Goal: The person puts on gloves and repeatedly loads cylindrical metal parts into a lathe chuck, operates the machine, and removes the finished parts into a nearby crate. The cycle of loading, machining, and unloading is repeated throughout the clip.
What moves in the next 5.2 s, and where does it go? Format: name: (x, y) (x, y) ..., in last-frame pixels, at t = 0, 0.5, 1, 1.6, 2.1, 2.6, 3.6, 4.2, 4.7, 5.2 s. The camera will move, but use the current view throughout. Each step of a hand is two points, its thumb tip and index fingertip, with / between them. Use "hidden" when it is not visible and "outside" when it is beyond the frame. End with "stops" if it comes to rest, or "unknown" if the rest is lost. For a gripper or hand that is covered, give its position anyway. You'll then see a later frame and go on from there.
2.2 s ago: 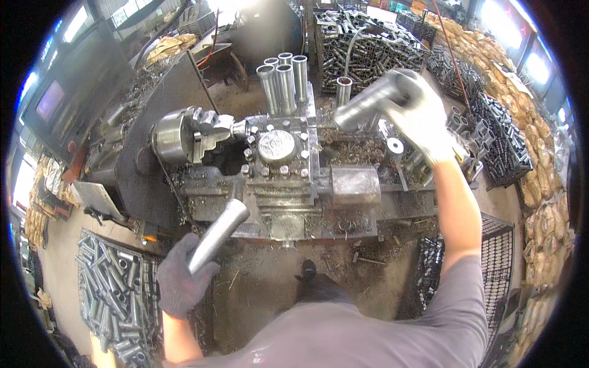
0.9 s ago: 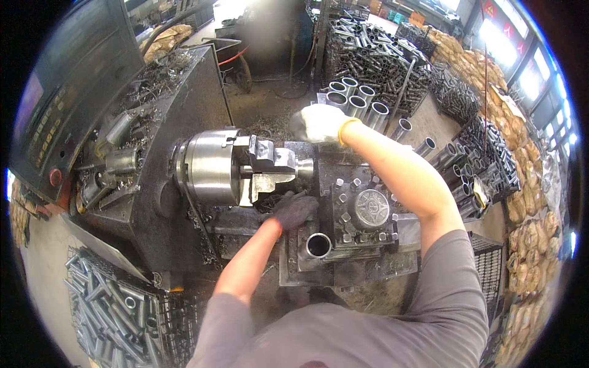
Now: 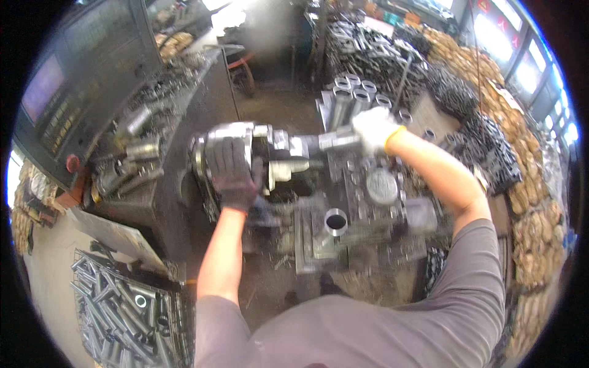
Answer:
steel tube: (334, 225) (334, 225) (334, 225) (264, 234) (312, 244) (324, 148) (300, 152) (300, 152) (300, 152) hidden
steel tube: (331, 142) (301, 263) (376, 252) (375, 254) (375, 254) (375, 254) (375, 254) (375, 254) (330, 310) outside
steel half-sleeve clamp block: (342, 144) (299, 268) (304, 254) (251, 243) (298, 240) hidden hidden hidden hidden hidden
steel half-sleeve clamp block: (341, 136) (314, 263) (316, 248) (307, 250) (315, 239) hidden hidden hidden hidden hidden
left hand: (261, 161)/(238, 139) (295, 254)/(302, 250) (301, 255)/(291, 243) (234, 218)/(253, 209) (268, 230)/(292, 217) (264, 236)/(265, 227) (170, 282)/(164, 284) (130, 168)/(112, 150) (330, 320)/(311, 306) outside
right hand: (364, 154)/(364, 135) (320, 287)/(325, 265) (350, 269)/(353, 250) (303, 264)/(312, 252) (295, 264)/(309, 251) (347, 151)/(337, 133) (378, 153)/(379, 130) (417, 251)/(420, 236) (328, 304)/(319, 282) (269, 366)/(250, 357)

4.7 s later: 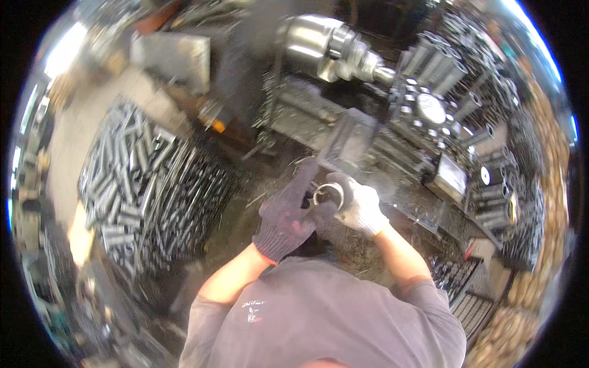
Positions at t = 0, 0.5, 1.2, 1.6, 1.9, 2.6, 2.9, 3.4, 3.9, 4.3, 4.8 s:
steel tube: (329, 198) (216, 252) outside outside outside outside outside outside outside outside outside
steel tube: hidden hidden outside outside outside outside outside outside (199, 364) (81, 226) hidden
left hand: (323, 206)/(315, 178) (217, 326)/(212, 326) outside outside outside outside outside outside outside outside outside
right hand: (327, 205)/(332, 175) (231, 255)/(220, 236) outside (155, 366)/(156, 367) outside outside outside outside (203, 349)/(197, 343) (89, 217)/(92, 209) outside

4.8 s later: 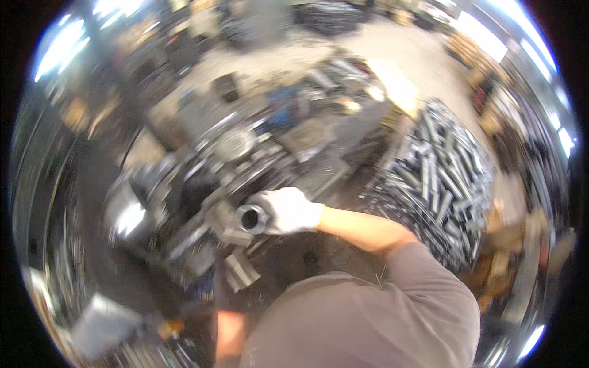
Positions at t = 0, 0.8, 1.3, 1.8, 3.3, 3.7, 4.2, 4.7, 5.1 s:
steel tube: (255, 217) (170, 209) (189, 164) (175, 177) hidden hidden hidden hidden hidden
steel half-sleeve clamp block: (241, 271) (164, 213) hidden hidden hidden hidden hidden hidden hidden
steel half-sleeve clamp block: (225, 224) (170, 199) hidden hidden hidden hidden hidden hidden hidden
left hand: (213, 251)/(228, 243) (140, 220)/(148, 196) (198, 323)/(200, 317) (187, 345)/(188, 332) (334, 361)/(336, 362) (413, 316)/(412, 316) (449, 292)/(457, 289) (472, 301)/(471, 309) (432, 344)/(430, 344)
right hand: (259, 227)/(253, 204) (172, 224)/(173, 204) (214, 159)/(204, 145) (201, 168)/(185, 159) (268, 325)/(257, 326) outside outside unknown

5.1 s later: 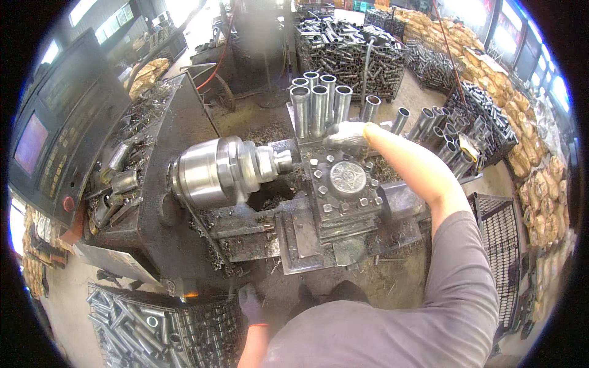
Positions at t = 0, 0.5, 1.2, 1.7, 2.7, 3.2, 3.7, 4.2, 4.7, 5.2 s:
steel tube: (341, 105) (341, 105) (341, 105) (341, 105) (341, 105) (342, 109) (252, 226) (270, 250) (292, 139) (277, 161)
steel tube: (271, 162) (271, 162) (277, 161) (310, 126) (360, 241) stops
steel half-sleeve clamp block: hidden hidden hidden (311, 133) (276, 265) (272, 253) (243, 227) (263, 258) (299, 148) hidden
steel half-sleeve clamp block: hidden hidden hidden (313, 122) (306, 255) (306, 255) (306, 255) (284, 243) (299, 131) hidden
left hand: (249, 287)/(251, 285) (236, 279)/(234, 275) (244, 269)/(245, 264) (264, 268)/(261, 254) (260, 248)/(274, 243) (252, 249)/(262, 228) (261, 220)/(244, 197) (247, 235)/(266, 227) (227, 178)/(212, 145) (247, 251)/(236, 236)
right hand: (324, 146)/(329, 139) (293, 156)/(297, 149) (301, 175)/(274, 153) (334, 143)/(332, 119) (345, 259)/(350, 241) (336, 108)/(342, 94) (275, 240)/(276, 209) (286, 258)/(289, 247) (318, 151)/(303, 115) (300, 177)/(296, 161)

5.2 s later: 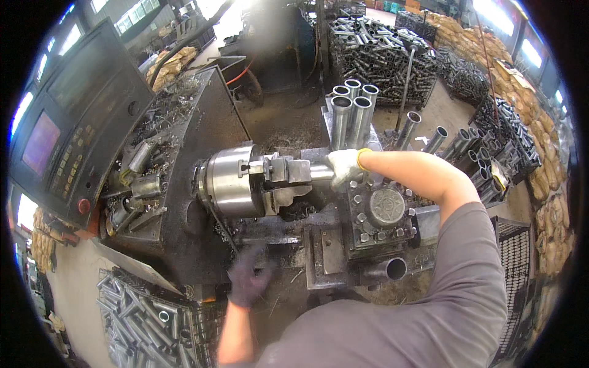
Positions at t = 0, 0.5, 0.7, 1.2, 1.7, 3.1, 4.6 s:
left hand: (271, 264)/(261, 248) (195, 306)/(204, 307) (202, 300)/(206, 295) (118, 192)/(93, 175) (280, 307)/(275, 298) outside unknown
right hand: (332, 191)/(328, 172) (325, 188)/(327, 174) (326, 185)/(325, 160) (430, 237)/(431, 221) (412, 271)/(418, 246) unknown

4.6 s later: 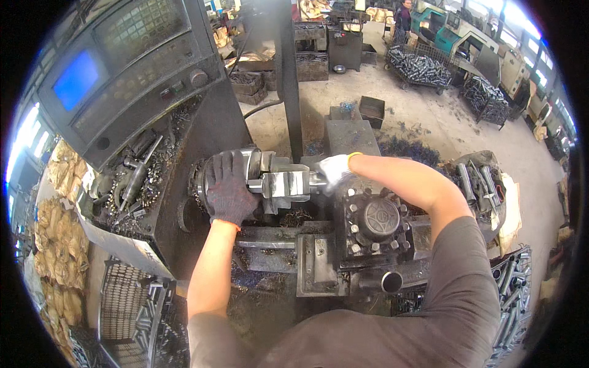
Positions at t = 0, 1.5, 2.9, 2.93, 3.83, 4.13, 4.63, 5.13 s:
steel tube: (382, 281) (382, 281) (267, 281) (263, 278) (330, 169) (303, 179) (297, 176) (286, 185)
steel tube: (294, 183) (343, 299) hidden hidden hidden hidden hidden hidden
steel half-sleeve clamp block: hidden (284, 273) (265, 284) (261, 283) (335, 175) hidden hidden hidden
steel half-sleeve clamp block: hidden (311, 242) (320, 252) (319, 250) (332, 163) hidden hidden hidden
left hand: (249, 189)/(235, 154) (278, 254)/(293, 251) (258, 264)/(277, 264) (251, 261)/(272, 262) (269, 268)/(270, 259) (198, 308)/(206, 300) (192, 297)/(198, 293) (184, 215)/(158, 195)
right hand: (329, 193)/(327, 179) (341, 321)/(350, 308) (317, 270)/(316, 254) (316, 267)/(316, 251) (350, 173)/(341, 158) (331, 191)/(329, 174) (322, 180)/(313, 154) (339, 278)/(326, 263)

